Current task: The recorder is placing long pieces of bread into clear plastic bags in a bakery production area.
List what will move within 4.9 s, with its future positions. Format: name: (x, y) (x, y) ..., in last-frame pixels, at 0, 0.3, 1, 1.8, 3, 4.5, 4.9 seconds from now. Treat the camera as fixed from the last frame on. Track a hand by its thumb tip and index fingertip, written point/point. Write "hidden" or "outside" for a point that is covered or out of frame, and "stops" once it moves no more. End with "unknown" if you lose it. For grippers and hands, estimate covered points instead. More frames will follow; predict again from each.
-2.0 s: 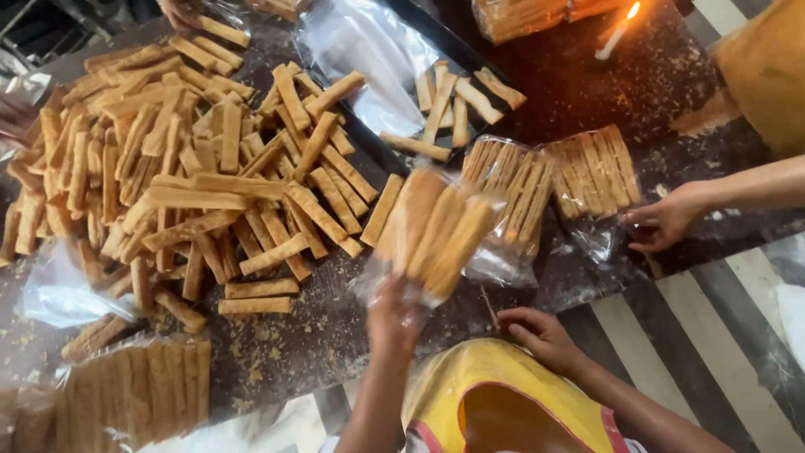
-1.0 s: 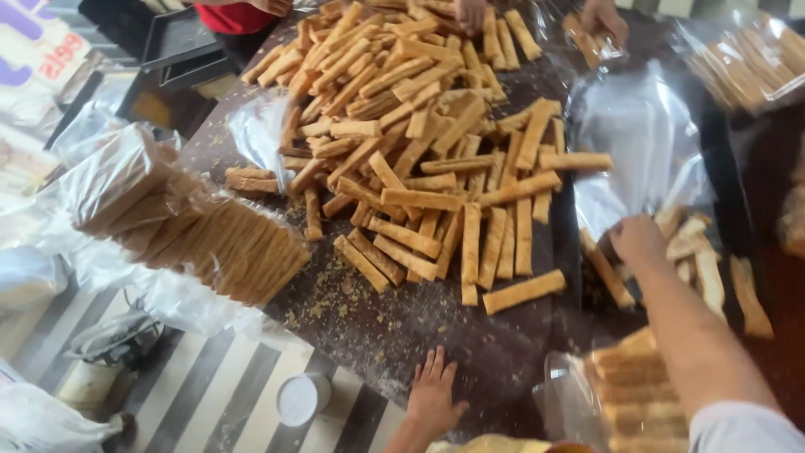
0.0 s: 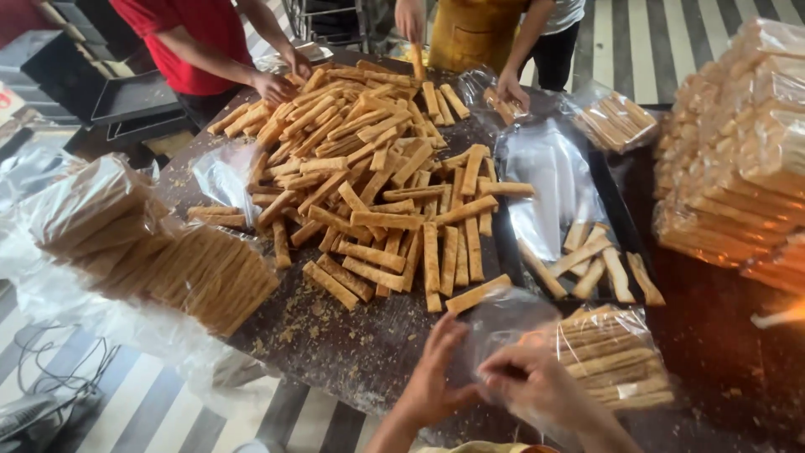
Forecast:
clear plastic bag: (501, 333) (477, 375) (407, 340) (409, 335) (436, 345) stops
first bunch of bread sticks: hidden hidden hidden hidden (366, 211) (382, 299) (324, 315)
left hand: (482, 384)/(467, 338) (442, 359)/(443, 345) (376, 339)/(385, 329) (369, 366)/(386, 364) (340, 241)/(348, 226) (366, 339)/(364, 296) (321, 348)/(314, 313)
right hand: (494, 377)/(487, 370) (495, 397)/(496, 397) (421, 353)/(421, 334) (366, 338)/(370, 330) (403, 214)/(407, 191) (372, 320)/(387, 313) (360, 348)/(383, 330)

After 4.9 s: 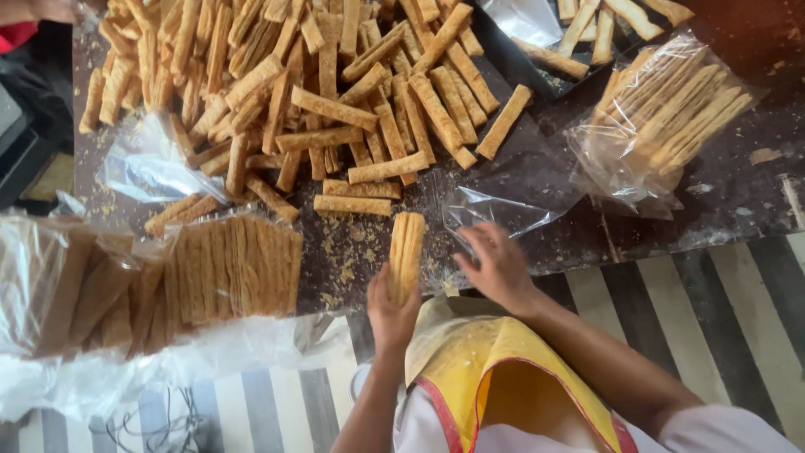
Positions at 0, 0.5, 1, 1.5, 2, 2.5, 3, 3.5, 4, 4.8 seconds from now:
clear plastic bag: (509, 208) (519, 221) (526, 218) (517, 217) (520, 220) (514, 230) stops
first bunch of bread sticks: (405, 255) (491, 243) (509, 201) (502, 212) stops
second bunch of bread sticks: hidden hidden hidden hidden hidden hidden (365, 95) (473, 161) (478, 174) (511, 263)
left hand: (417, 285)/(387, 262) (486, 272)/(474, 250) (508, 214)/(505, 202) (502, 271)/(501, 251) (459, 285)/(466, 272) (360, 125)/(337, 105) (347, 96)/(344, 83) (370, 90)/(365, 81) (452, 194)/(463, 185) (497, 254)/(509, 235)
right hand: (454, 259)/(461, 229) (496, 254)/(489, 240) (505, 303)/(493, 291) (512, 233)/(518, 212) (513, 244)/(528, 211) (441, 172)/(441, 157) (377, 121)/(375, 112) (464, 174)/(470, 165) (483, 185)/(483, 172) (522, 263)/(500, 253)

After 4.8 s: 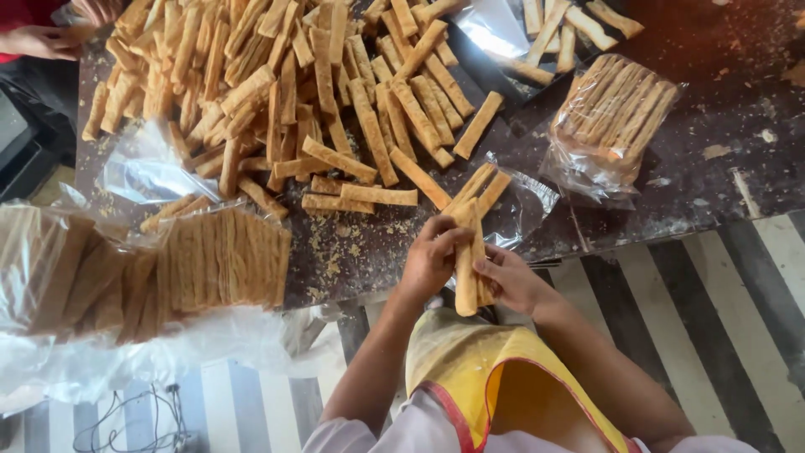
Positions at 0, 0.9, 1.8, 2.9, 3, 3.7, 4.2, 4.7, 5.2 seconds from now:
clear plastic bag: (503, 208) (503, 208) (495, 240) (479, 228) (482, 226) (481, 233) stops
first bunch of bread sticks: (478, 193) (478, 193) (478, 193) (466, 211) stops
second bunch of bread sticks: (469, 258) (386, 282) (522, 247) (501, 249) (502, 250) (505, 256) stops
third bunch of bread sticks: (377, 195) (377, 195) (377, 195) (377, 195) (377, 195) (369, 205) (324, 160) (302, 217) (409, 187)
left hand: (456, 250)/(463, 230) (384, 309)/(369, 288) (501, 264)/(503, 241) (445, 247)/(436, 246) (442, 252)/(434, 253) (369, 216)/(374, 195) (358, 166)/(320, 170) (332, 237)/(318, 229) (402, 192)/(417, 183)
right hand: (481, 258)/(463, 252) (438, 287)/(449, 263) (460, 304)/(460, 297) (484, 248)/(488, 221) (485, 249)/(485, 220) (492, 251)/(484, 224) stops

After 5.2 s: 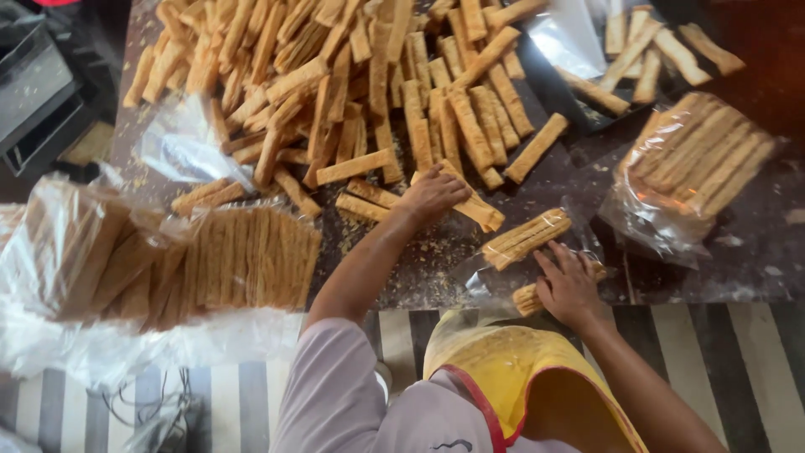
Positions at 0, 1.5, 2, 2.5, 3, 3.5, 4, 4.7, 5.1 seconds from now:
clear plastic bag: (535, 260) (535, 260) (535, 260) (535, 260) (535, 260) (535, 260) (535, 260) (520, 260) (519, 256)
third bunch of bread sticks: (463, 199) (496, 191) (439, 229) (439, 221) (447, 224) (453, 230) (446, 244) (469, 302) (470, 299)
left hand: (451, 199)/(468, 191) (482, 199)/(496, 178) (426, 263)/(426, 235) (441, 238)/(421, 213) (446, 240)/(420, 219) (456, 260)/(429, 226) (435, 276)/(421, 237) (453, 331)/(449, 290) (455, 331)/(447, 292)

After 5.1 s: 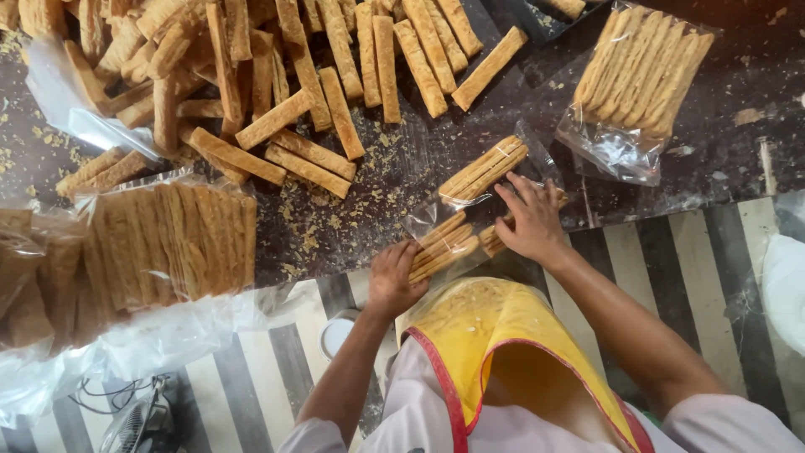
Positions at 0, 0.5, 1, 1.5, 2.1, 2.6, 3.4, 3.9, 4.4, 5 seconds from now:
second filled clear bag of bread sticks: (638, 82) (638, 82) (638, 82) (638, 82) (638, 82) (638, 82) (638, 82) (638, 82) (638, 82) (670, 108)
clear plastic bag: (491, 195) (495, 199) (498, 204) (499, 204) (499, 211) (486, 208) (503, 204) (502, 193) (530, 135) (659, 104)
first bunch of bread sticks: (483, 171) (483, 171) (496, 175) (496, 173) (493, 179) (482, 176) (496, 170) (516, 158) (545, 94) (698, 71)
second bunch of bread sticks: (521, 221) (521, 221) (523, 228) (520, 228) (519, 236) (501, 237) (515, 238) (530, 225) (609, 160) outside
third bunch of bread sticks: (440, 247) (437, 244) (432, 247) (420, 240) (414, 247) (445, 220) (509, 205) (555, 187) (623, 123) (798, 73)
left hand: (427, 280)/(415, 242) (430, 276)/(416, 237) (438, 280)/(424, 243) (434, 268)/(423, 227) (424, 258)/(390, 237) (446, 237)/(412, 214) (470, 219)/(449, 198) (460, 199)/(449, 208) (475, 178)/(479, 175) (594, 140)/(589, 144)
right hand: (498, 221)/(499, 185) (501, 225)/(497, 188) (528, 193)/(546, 158) (523, 210)/(541, 162) (530, 196)/(543, 151) (525, 194)/(538, 155) (475, 228)/(475, 185) (531, 213)/(520, 186) (662, 196)/(649, 187) (679, 159)/(676, 142)

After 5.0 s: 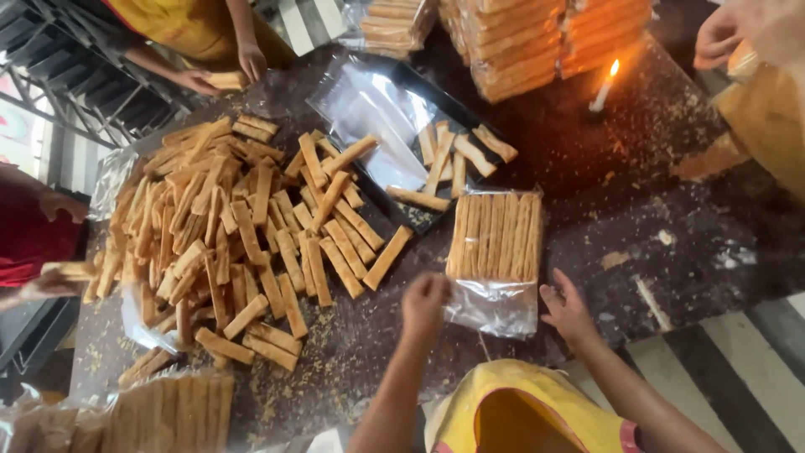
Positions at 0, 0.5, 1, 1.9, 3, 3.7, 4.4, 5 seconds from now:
second filled clear bag of bread sticks: (534, 249) (566, 256) hidden hidden hidden hidden hidden hidden
clear plastic bag: (494, 248) (562, 244) (600, 230) stops
first bunch of bread sticks: (463, 235) (531, 237) (562, 245) stops
second bunch of bread sticks: (526, 238) (596, 227) (622, 229) (622, 229) (622, 229) (622, 229) (622, 229) hidden
third bunch of bread sticks: (494, 237) (562, 233) (595, 237) stops
second clear plastic bag: hidden hidden hidden (418, 129) (477, 314) (434, 313) (341, 306) (339, 310)
pair of bread sticks: hidden hidden hidden hidden hidden (271, 254) (271, 254) (267, 239)
left hand: (450, 281)/(455, 283) (541, 261)/(524, 238) (466, 297)/(456, 285) (438, 312)/(418, 285) (465, 329)/(464, 326) (451, 336)/(453, 322) (304, 373)/(309, 353) (277, 270)/(262, 260)
right hand: (544, 286)/(554, 269) (608, 266)/(616, 270) (671, 260)/(676, 249) (428, 129)/(430, 129) (499, 307)/(510, 305) (445, 300)/(443, 294) (347, 305)/(345, 299) (348, 322)/(346, 304)

